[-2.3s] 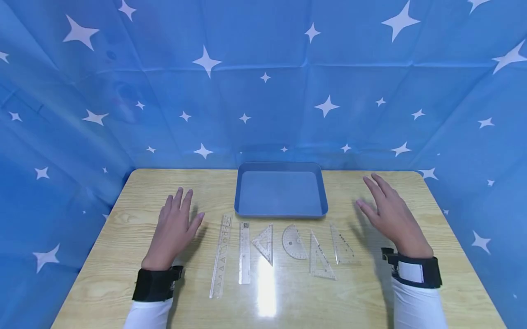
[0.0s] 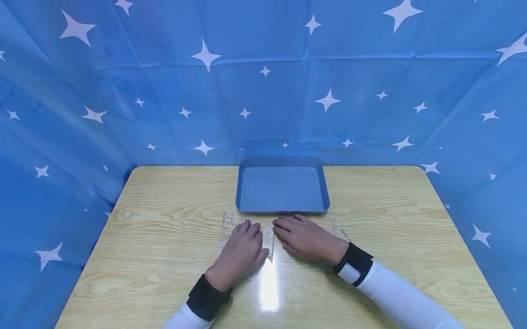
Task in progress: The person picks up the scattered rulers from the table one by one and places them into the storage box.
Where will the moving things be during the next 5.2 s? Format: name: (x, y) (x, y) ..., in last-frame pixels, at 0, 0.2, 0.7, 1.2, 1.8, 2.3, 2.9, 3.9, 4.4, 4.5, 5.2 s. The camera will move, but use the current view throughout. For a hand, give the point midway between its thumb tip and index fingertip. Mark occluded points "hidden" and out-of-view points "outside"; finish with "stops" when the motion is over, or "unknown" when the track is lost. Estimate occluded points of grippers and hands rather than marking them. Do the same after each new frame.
small clear isosceles set square: (267, 239) (267, 237) (267, 235) (265, 236) (265, 235) (264, 234) (264, 235) (266, 227) (267, 209) (268, 205) (274, 186)
left hand: (262, 240) (264, 243) (264, 247) (262, 242) (263, 242) (260, 239) (260, 238) (263, 221) (265, 206) (265, 203) (274, 187)
right hand: (276, 233) (277, 234) (278, 237) (277, 236) (273, 228) (273, 228) (273, 227) (275, 224) (278, 212) (279, 209) (283, 186)

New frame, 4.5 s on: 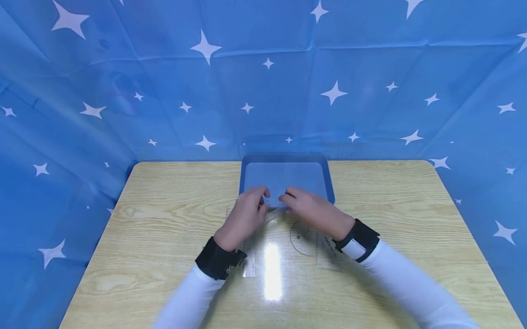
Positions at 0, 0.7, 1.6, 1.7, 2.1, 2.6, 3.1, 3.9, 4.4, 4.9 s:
small clear isosceles set square: (271, 204) (278, 184) (274, 177) (275, 177) (275, 176) (273, 176) (268, 174) stops
left hand: (268, 200) (277, 184) (273, 178) (273, 179) (271, 178) (271, 180) (271, 174) (270, 188) (279, 206) (281, 230)
right hand: (282, 206) (286, 182) (278, 174) (278, 174) (280, 175) (282, 171) (288, 176) (300, 219) (302, 228) (297, 232)

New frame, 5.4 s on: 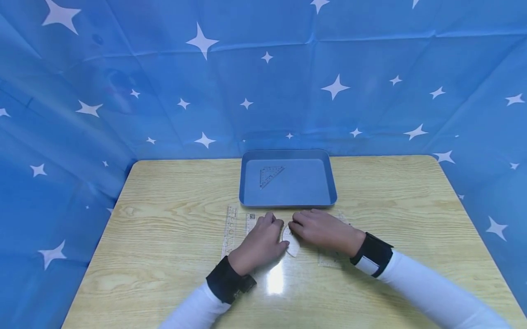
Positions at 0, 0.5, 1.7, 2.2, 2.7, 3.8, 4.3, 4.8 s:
clear semicircular protractor: (292, 240) (286, 236) (286, 234) (288, 235) (288, 235) (284, 222) (281, 202) (275, 182)
left hand: (283, 235) (281, 241) (275, 236) (275, 234) (281, 230) (276, 215) (272, 197) (271, 180)
right hand: (293, 227) (291, 236) (290, 231) (290, 233) (291, 234) (290, 218) (286, 200) (280, 183)

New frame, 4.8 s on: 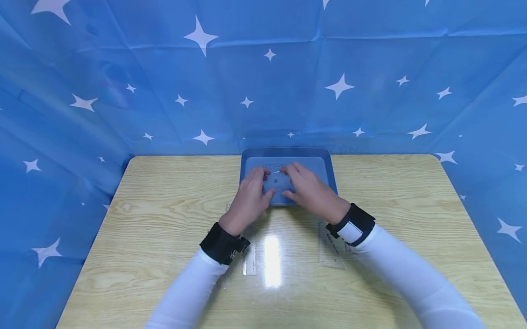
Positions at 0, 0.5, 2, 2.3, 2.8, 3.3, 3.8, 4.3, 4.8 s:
clear semicircular protractor: (276, 183) (272, 174) (270, 169) stops
left hand: (272, 181) (268, 175) (265, 175) (264, 175) (264, 167) (263, 164) (266, 172) (277, 188) (283, 207)
right hand: (281, 183) (277, 174) (276, 172) (276, 172) (279, 170) (285, 167) (297, 173) (305, 193) (312, 226)

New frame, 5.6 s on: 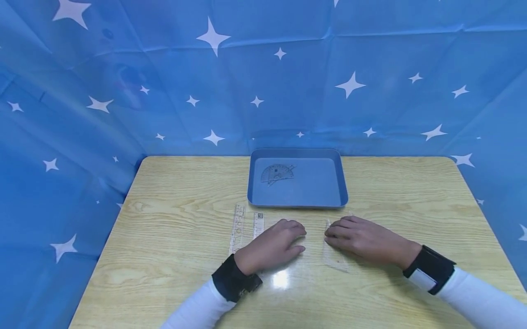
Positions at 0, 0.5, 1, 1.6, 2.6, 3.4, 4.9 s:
clear 30-60 degree set square: (333, 253) (311, 246) (294, 235) (289, 232) (291, 232) (290, 232) (290, 222)
left hand: (304, 239) (298, 241) (292, 241) (283, 232) (282, 235) (280, 234) (283, 212)
right hand: (330, 241) (319, 235) (310, 230) (303, 229) (307, 228) (309, 228) (305, 221)

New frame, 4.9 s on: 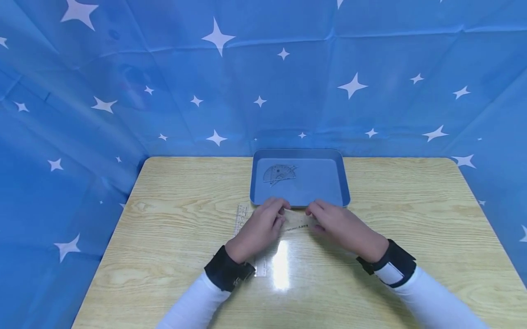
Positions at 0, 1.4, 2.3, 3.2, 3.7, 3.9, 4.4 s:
clear 30-60 degree set square: (293, 220) (282, 167) (283, 169) stops
left hand: (286, 211) (278, 170) (277, 174) (279, 167) (287, 173) (287, 179) (289, 195)
right hand: (308, 220) (292, 167) (288, 168) (310, 159) (336, 170) (345, 190) (356, 224)

